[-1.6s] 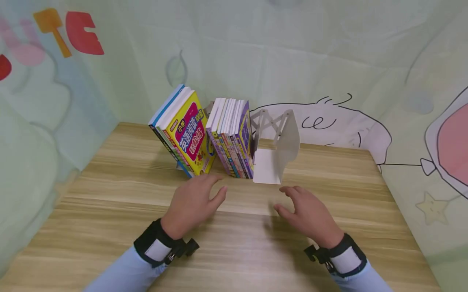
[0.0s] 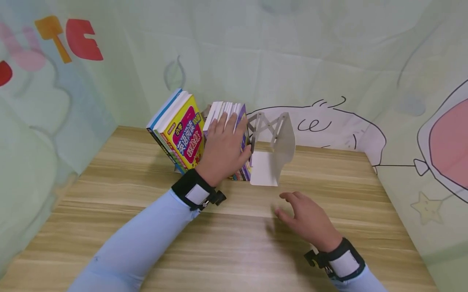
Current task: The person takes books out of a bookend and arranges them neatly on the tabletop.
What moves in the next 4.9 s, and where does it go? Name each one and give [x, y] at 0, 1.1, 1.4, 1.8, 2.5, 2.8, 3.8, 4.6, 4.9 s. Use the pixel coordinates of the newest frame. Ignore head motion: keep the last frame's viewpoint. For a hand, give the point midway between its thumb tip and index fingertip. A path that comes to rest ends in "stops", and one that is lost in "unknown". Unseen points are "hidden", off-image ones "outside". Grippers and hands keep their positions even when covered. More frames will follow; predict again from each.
left hand: [239, 133] [238, 133] [239, 134] [242, 137] [243, 139] [242, 139] [247, 145] [243, 155] [242, 159]

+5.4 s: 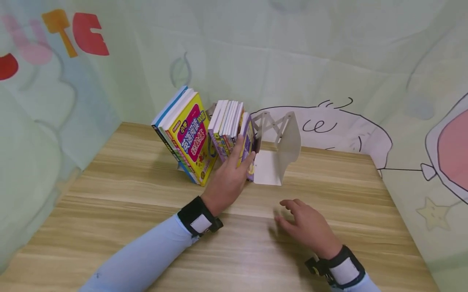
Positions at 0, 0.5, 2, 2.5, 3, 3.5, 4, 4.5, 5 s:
purple book with yellow title panel: [247, 148] [246, 151] [255, 213] [257, 218] [265, 218] [303, 204] [333, 189] [336, 186] [330, 189]
left hand: [242, 160] [236, 158] [234, 192] [234, 192] [233, 190] [233, 198] [233, 202] [230, 204] [230, 205]
right hand: [269, 208] [271, 209] [269, 206] [273, 216] [283, 211] [316, 198] [345, 188] [349, 187] [342, 186]

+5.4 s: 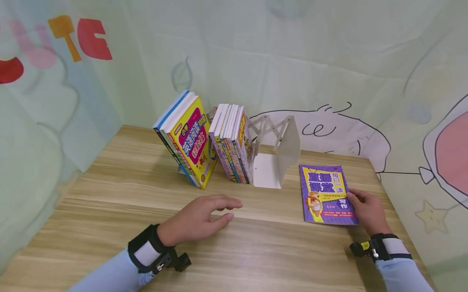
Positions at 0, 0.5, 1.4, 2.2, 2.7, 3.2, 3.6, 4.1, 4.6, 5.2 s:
left hand: [230, 208] [229, 208] [228, 204] [235, 211] [239, 186] [239, 141] [242, 133] [241, 138] [243, 145] [240, 150]
right hand: [338, 190] [336, 192] [298, 195] [266, 212] [270, 213] [271, 214] [271, 215] [268, 216] [265, 215] [264, 217]

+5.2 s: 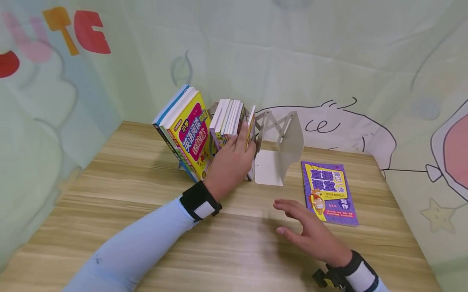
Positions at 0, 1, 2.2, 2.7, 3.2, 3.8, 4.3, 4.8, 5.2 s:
lavender book with red title banner and cartoon figures: [249, 139] [248, 144] [246, 154] [240, 153] [237, 165] [253, 195] [263, 220] [263, 219] [271, 211]
left hand: [241, 147] [240, 163] [232, 170] [222, 161] [217, 166] [227, 193] [236, 209] [236, 204] [237, 198]
right hand: [266, 216] [268, 217] [271, 215] [270, 217] [270, 216] [277, 206] [270, 220] [274, 221] [284, 217]

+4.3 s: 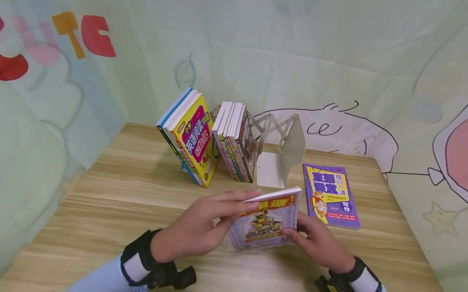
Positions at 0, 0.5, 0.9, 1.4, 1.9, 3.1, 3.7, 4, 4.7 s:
lavender book with red title banner and cartoon figures: [265, 221] [264, 220] [274, 213] [296, 201] [327, 188] [332, 195] stops
left hand: [238, 210] [238, 205] [239, 199] [237, 197] [238, 201] [237, 198] [237, 199] stops
right hand: [272, 222] [276, 223] [285, 219] [305, 207] [330, 198] [343, 196] [340, 197] [342, 201] [319, 196]

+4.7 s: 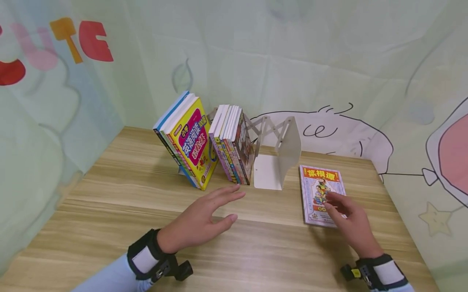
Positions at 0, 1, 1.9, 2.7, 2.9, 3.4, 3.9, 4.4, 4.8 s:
left hand: [233, 204] [234, 209] [233, 171] [237, 138] [237, 141] [243, 144] [246, 146] [242, 156] [242, 159]
right hand: [315, 197] [265, 216] [269, 216] [268, 221] stops

